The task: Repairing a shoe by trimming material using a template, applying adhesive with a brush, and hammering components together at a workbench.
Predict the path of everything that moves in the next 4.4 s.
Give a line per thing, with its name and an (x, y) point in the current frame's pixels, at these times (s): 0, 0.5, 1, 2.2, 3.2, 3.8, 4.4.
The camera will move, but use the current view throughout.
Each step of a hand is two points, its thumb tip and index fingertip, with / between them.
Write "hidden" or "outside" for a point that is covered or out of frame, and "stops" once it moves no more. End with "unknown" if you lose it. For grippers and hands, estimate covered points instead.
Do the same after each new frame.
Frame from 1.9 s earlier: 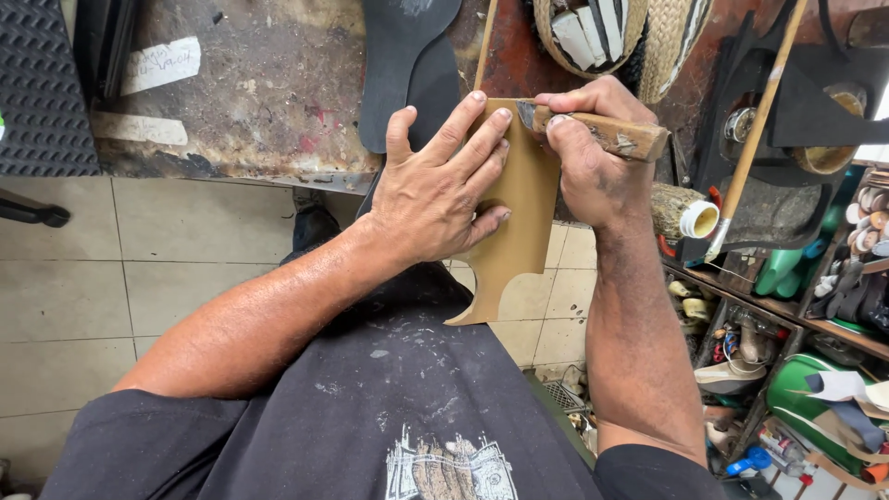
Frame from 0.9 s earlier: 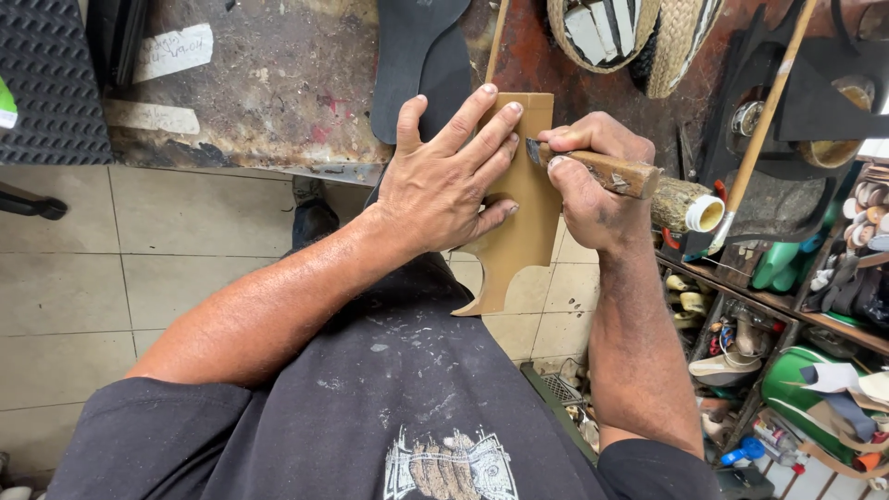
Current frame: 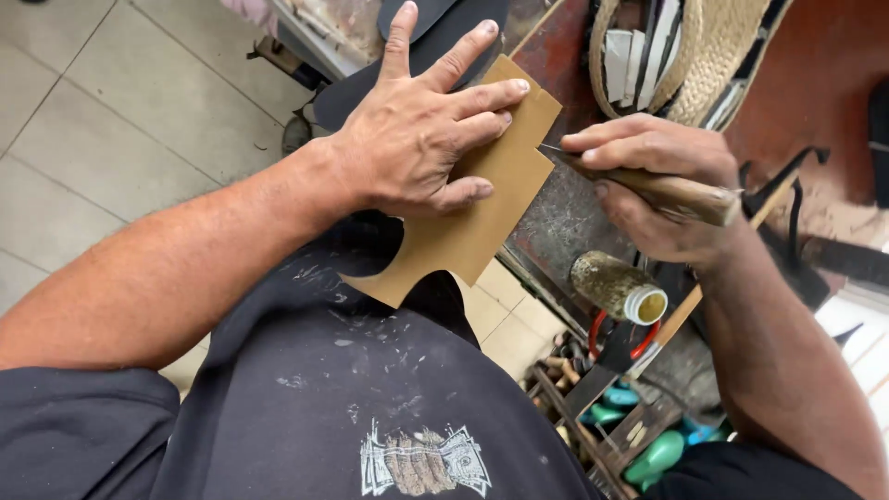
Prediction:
tan rubber sheet: (465, 222) (465, 222) (465, 222) (465, 222) (467, 206) stops
wooden-handled knife: (646, 185) (615, 168) (607, 166) (688, 163) (567, 182) (588, 152) (628, 203)
left hand: (487, 193)/(499, 121) (489, 186)/(504, 120) (491, 187)/(501, 123) (498, 189)/(506, 120) (478, 148)/(488, 89) (481, 144)/(509, 85) (478, 136)/(502, 80)
right hand: (600, 187)/(585, 162) (576, 171)/(561, 153) (566, 167)/(554, 156) (632, 164)/(612, 157) (549, 140)/(554, 123) (562, 113)/(558, 108) (598, 177)/(601, 170)

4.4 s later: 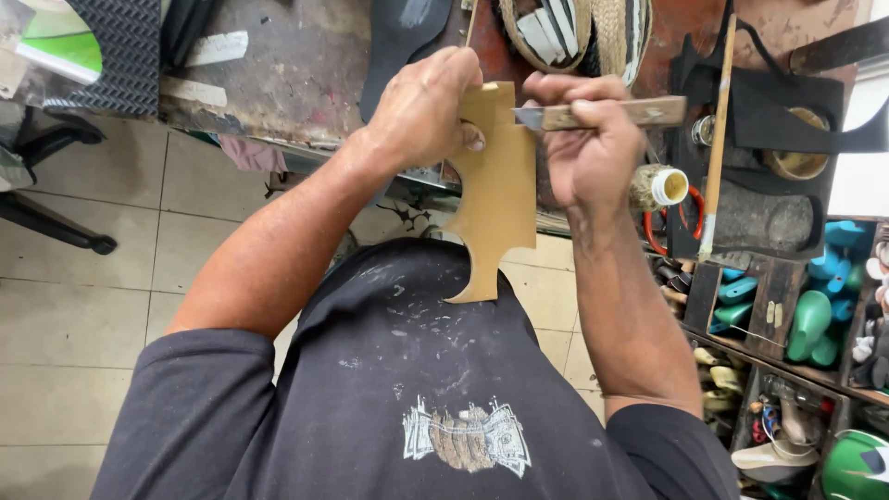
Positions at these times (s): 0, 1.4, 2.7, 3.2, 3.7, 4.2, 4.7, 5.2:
tan rubber sheet: (495, 192) (374, 286) (400, 172) (216, 126) (210, 27) (220, 66) stops
wooden-handled knife: (604, 114) (477, 251) (534, 223) (533, 231) (621, 268) (786, 275) (715, 167) (537, 253)
small tan rubber block: hidden (411, 204) (455, 206) (500, 208) (572, 245) (732, 232) (650, 123) (492, 195)
woven wedge sandal: (545, 31) (545, 31) (545, 31) (545, 31) (545, 31) outside (542, 20) (445, 248)
left hand: (471, 140)/(465, 92) (373, 184)/(422, 146) (409, 216)/(418, 156) outside outside outside (496, 27)/outside (445, 253)/(478, 183)
right hand: (572, 111)/(570, 105) (405, 219)/(418, 194) (458, 220)/(481, 202) (500, 218)/(530, 186) (560, 258)/(584, 232) (713, 245)/(728, 212) (649, 155)/(673, 105) (510, 220)/(507, 177)

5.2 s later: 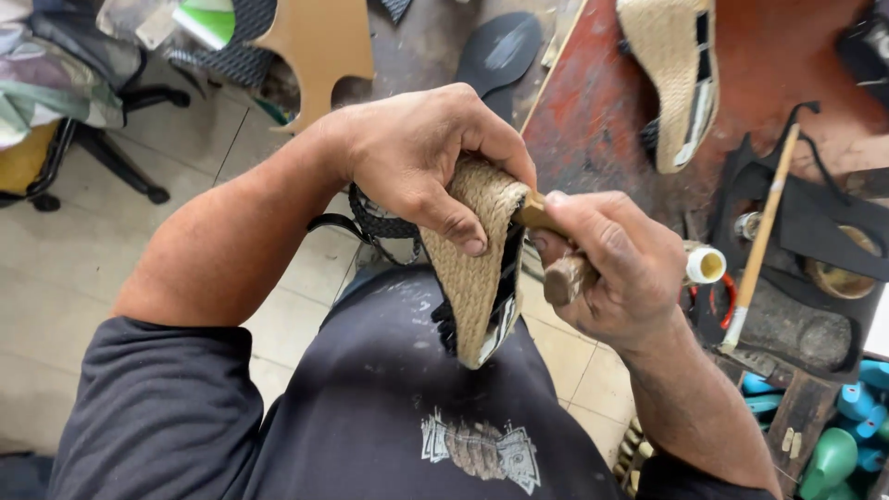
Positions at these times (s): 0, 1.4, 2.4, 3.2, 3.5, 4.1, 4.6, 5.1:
wooden-handled knife: (565, 278) (546, 231) (623, 223) (637, 241) (627, 228) (604, 207) (610, 186) (593, 196)
small tan rubber block: (536, 214) hidden (569, 217) (563, 178) stops
woven wedge sandal: (476, 257) (467, 288) (523, 85) (511, 87) stops
left hand: (479, 257)/(524, 203) (485, 264)/(506, 231) (482, 117)/(464, 53) (551, 193)/(541, 177) (544, 186)/(547, 178) stops
right hand: (547, 241)/(554, 201) (509, 248)/(523, 234) (566, 230)/(584, 227) (602, 224)/(593, 238) (604, 224)/(599, 219) (568, 202)/(576, 196) (571, 181)/(574, 178) (562, 188)/(567, 191)

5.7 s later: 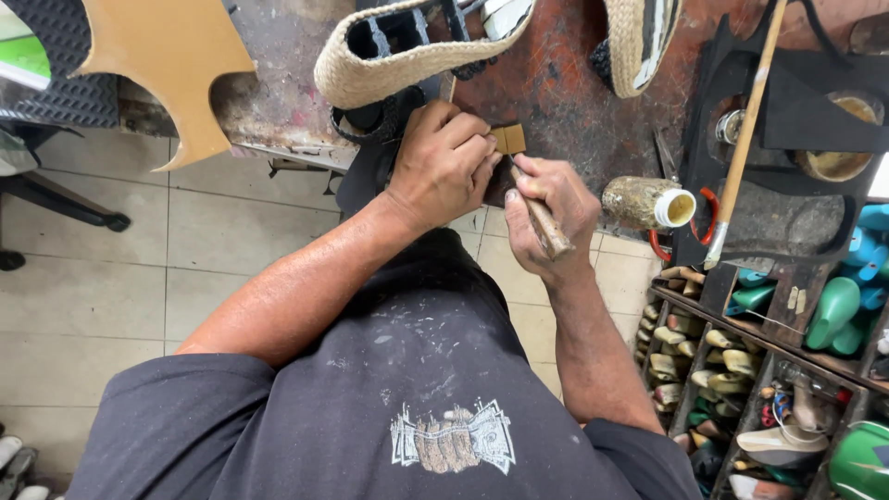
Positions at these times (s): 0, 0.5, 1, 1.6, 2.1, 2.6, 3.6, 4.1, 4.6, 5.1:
wooden-handled knife: (539, 215) (584, 147) (543, 131) stops
small tan rubber block: (514, 139) (508, 137) (504, 148) (540, 112) (343, 27) (392, 76) (462, 147) (349, 37) (423, 138) (480, 217)
small tan rubber block: (497, 140) (486, 136) (488, 138) (502, 151) (501, 88) stops
woven wedge sandal: (420, 49) (420, 49) (420, 49) (420, 49) (377, 55) (364, 54) (420, 25) (385, 52) (371, 53) (372, 128)
left hand: (496, 152)/(490, 152) (485, 146)/(486, 120) (483, 147)/(493, 127) (507, 156)/(497, 150) (373, 93)/(300, 64) (365, 81)/(295, 31) (387, 79)/(332, 10) (395, 89)/(343, 1) (395, 87)/(338, 10) (401, 186)/(386, 163)
right hand: (512, 187)/(520, 191) (561, 152)/(578, 121) (513, 149)/(512, 145) (542, 115)/(561, 103) (348, 18)/(349, 22) (383, 18)/(341, 35) (468, 156)/(479, 160) (367, 36)/(346, 43) (373, 38)/(358, 54) (484, 226)/(504, 226)

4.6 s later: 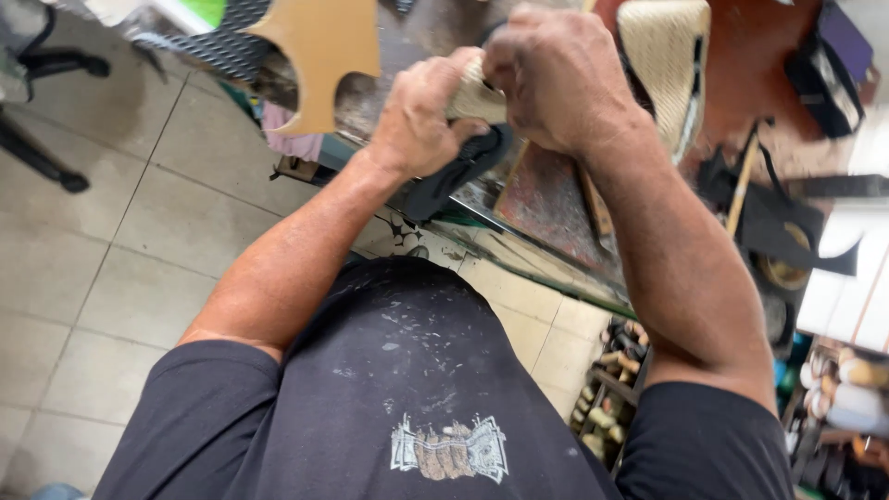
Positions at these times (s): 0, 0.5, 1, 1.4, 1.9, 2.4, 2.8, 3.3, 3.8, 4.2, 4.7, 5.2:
small tan rubber block: (522, 164) (544, 240) (580, 272) (596, 261) (678, 316) (668, 304) (649, 294) (606, 265) (600, 268) (581, 271) (577, 277) (605, 277)
woven wedge sandal: (482, 90) (510, 102) stops
long wooden glue brush: (740, 194) (740, 194) (740, 194) (776, 233) outside outside (879, 319) (872, 313) (812, 389) (805, 386) (811, 392) (825, 443)
left hand: (501, 120)/(477, 51) (501, 195)/(504, 172) (572, 269)/(576, 265) (580, 274)/(605, 252) (665, 317)/(693, 313) (654, 301)/(679, 299) (632, 300)/(660, 289) (588, 274)/(604, 256) (588, 284)/(602, 248) (566, 290)/(581, 255) (556, 292)/(579, 256) (592, 301)/(605, 267)
right hand: (510, 78)/(495, 85) (543, 250)/(563, 252) (707, 289)/(721, 286) (720, 287)/(736, 271) (802, 317)/(828, 333) (742, 286)/(760, 287) (788, 295)/(812, 285) outside/(887, 329) (683, 327)/(699, 326) (688, 325)/(707, 327) (681, 327)/(702, 334) (672, 338)/(689, 348)

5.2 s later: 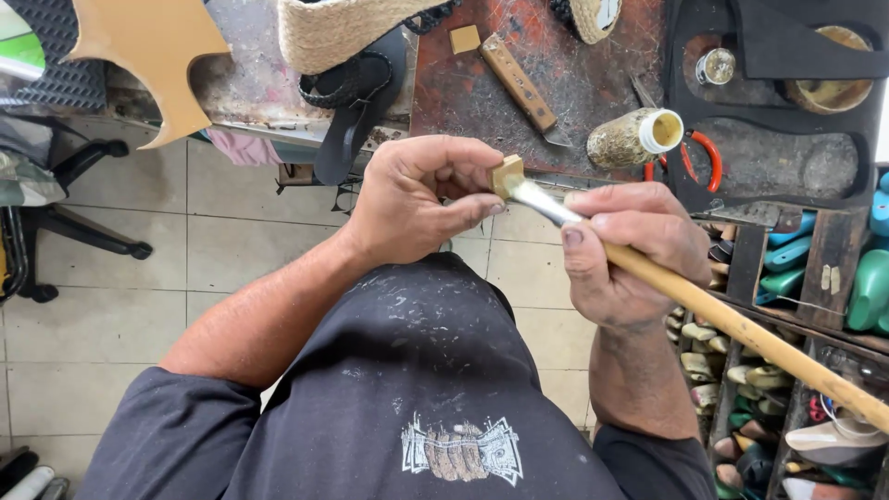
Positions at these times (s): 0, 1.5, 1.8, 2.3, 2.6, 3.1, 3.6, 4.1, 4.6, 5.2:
small tan rubber block: (507, 175) (489, 171) (500, 195) (504, 172) (498, 186) (432, 191) (322, 151) (313, 118) (331, 140) (392, 147)
long wooden glue brush: (694, 299) (668, 328) (692, 285) (649, 273) (664, 232) (643, 223) (454, 200) (386, 170) (493, 161) (654, 216)
left hand: (503, 208)/(500, 163) (479, 175)/(448, 183) (482, 197)/(480, 184) (488, 192)/(489, 171) (481, 204)/(483, 178) (436, 205)/(415, 190) (323, 168)/(330, 128) (307, 136)/(321, 91) (362, 165)/(297, 64) (398, 167)/(365, 103)
right hand: (576, 221)/(601, 227) (530, 246)/(551, 251) (598, 226)/(622, 231) (584, 234)/(608, 240) (599, 205)/(625, 208) (536, 200)/(562, 199) (417, 182)/(427, 180) (356, 151)/(370, 148) (422, 121)/(456, 119) (520, 207)/(538, 208)

